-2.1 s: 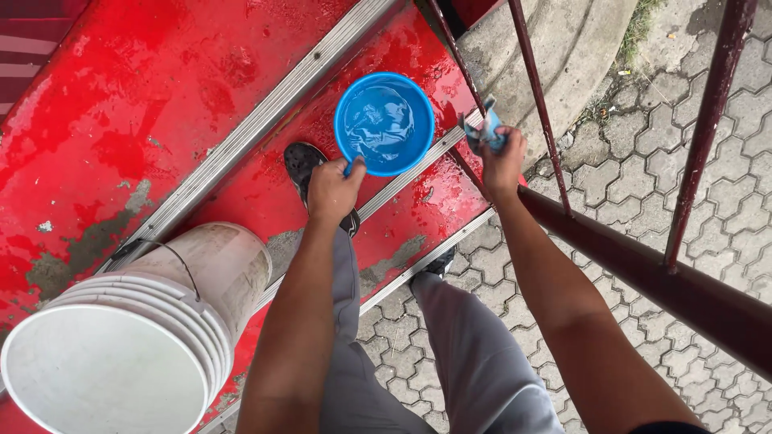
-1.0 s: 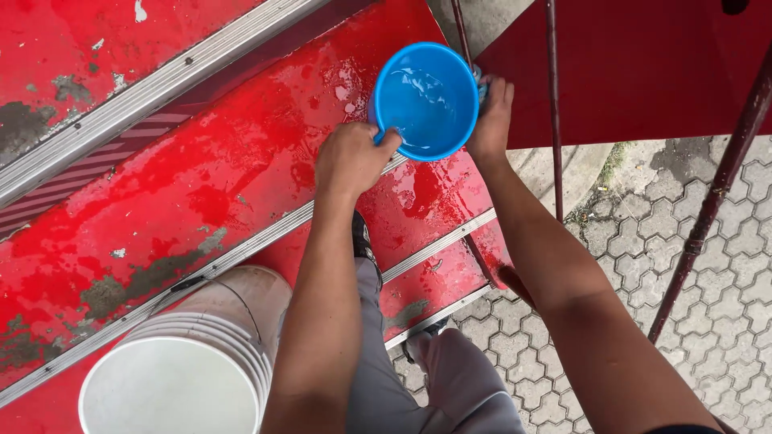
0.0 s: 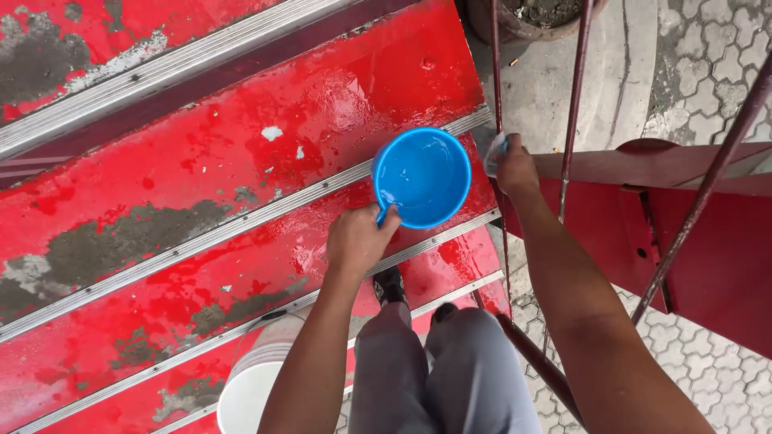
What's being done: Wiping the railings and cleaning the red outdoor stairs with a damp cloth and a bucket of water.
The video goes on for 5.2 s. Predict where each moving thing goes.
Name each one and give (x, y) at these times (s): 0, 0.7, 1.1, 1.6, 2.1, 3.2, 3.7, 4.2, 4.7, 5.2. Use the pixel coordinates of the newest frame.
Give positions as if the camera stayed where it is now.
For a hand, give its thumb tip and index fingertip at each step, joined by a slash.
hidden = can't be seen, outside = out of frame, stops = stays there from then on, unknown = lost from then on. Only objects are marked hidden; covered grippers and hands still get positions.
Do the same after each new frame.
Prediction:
blue plastic water dipper: (422, 178) (451, 100) (404, 86) (384, 55) (376, 10) outside hidden hidden hidden hidden
small light-blue scrub brush: (496, 153) (442, 115) (496, 49) (489, 62) outside outside hidden hidden hidden hidden
left hand: (398, 205)/(384, 219) (421, 139)/(402, 157) (381, 118)/(369, 138) (355, 95)/(346, 119) (342, 51)/(335, 81) outside unknown
right hand: (496, 146)/(507, 130) (446, 124)/(444, 100) (495, 44)/(504, 33) (483, 62)/(496, 51) outside outside unknown

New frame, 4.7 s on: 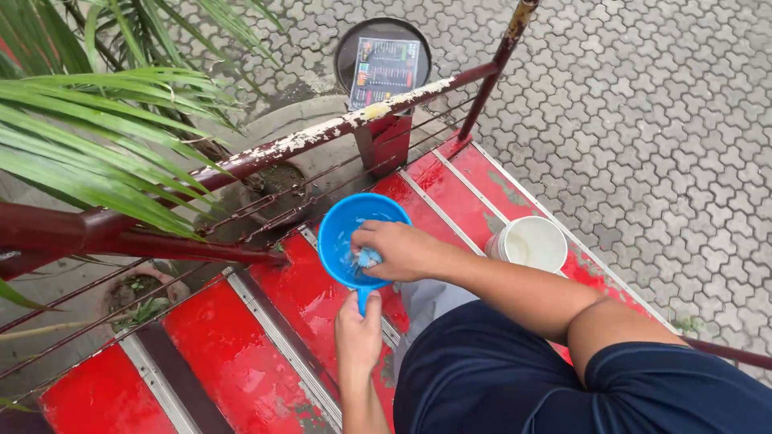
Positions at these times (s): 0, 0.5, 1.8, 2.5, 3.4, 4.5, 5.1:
blue plastic water dipper: (364, 241) (426, 260) (442, 254) (450, 257) (475, 256) (451, 255) (425, 278)
small light-blue scrub brush: (365, 257) (430, 273) (442, 243) (455, 249) (480, 246) (443, 271) (418, 297)
left hand: (374, 289)/(375, 293) (424, 313)/(420, 328) (440, 300)/(449, 315) (453, 301)/(455, 323) (476, 300)/(475, 320) (459, 305)/(457, 325) (440, 326)/(441, 345)
right hand: (366, 273)/(358, 253) (438, 297)/(421, 267) (454, 257)/(442, 226) (465, 265)/(455, 234) (489, 265)/(482, 232) (463, 279)/(432, 259) (443, 302)/(398, 294)

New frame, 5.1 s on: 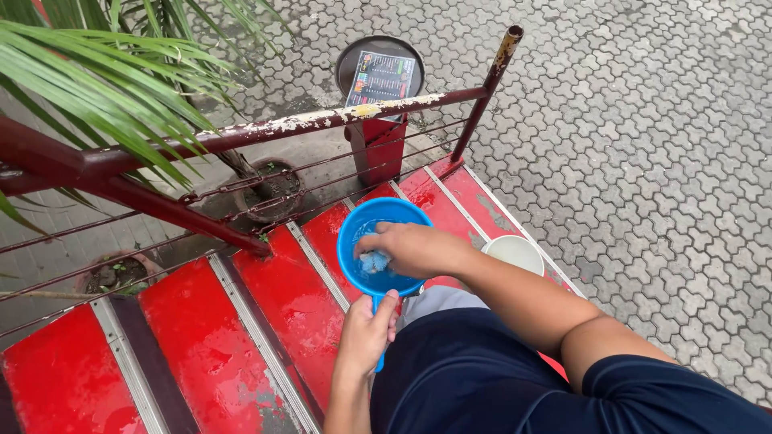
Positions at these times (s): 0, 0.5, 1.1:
blue plastic water dipper: (385, 247) (329, 253) (271, 230)
small light-blue scrub brush: (374, 259) (332, 267) (274, 240)
left hand: (394, 292)/(393, 311) (344, 293)/(351, 306) (286, 255)/(312, 266)
right hand: (397, 266)/(356, 256) (348, 279)/(325, 261) (284, 250)/(268, 247)

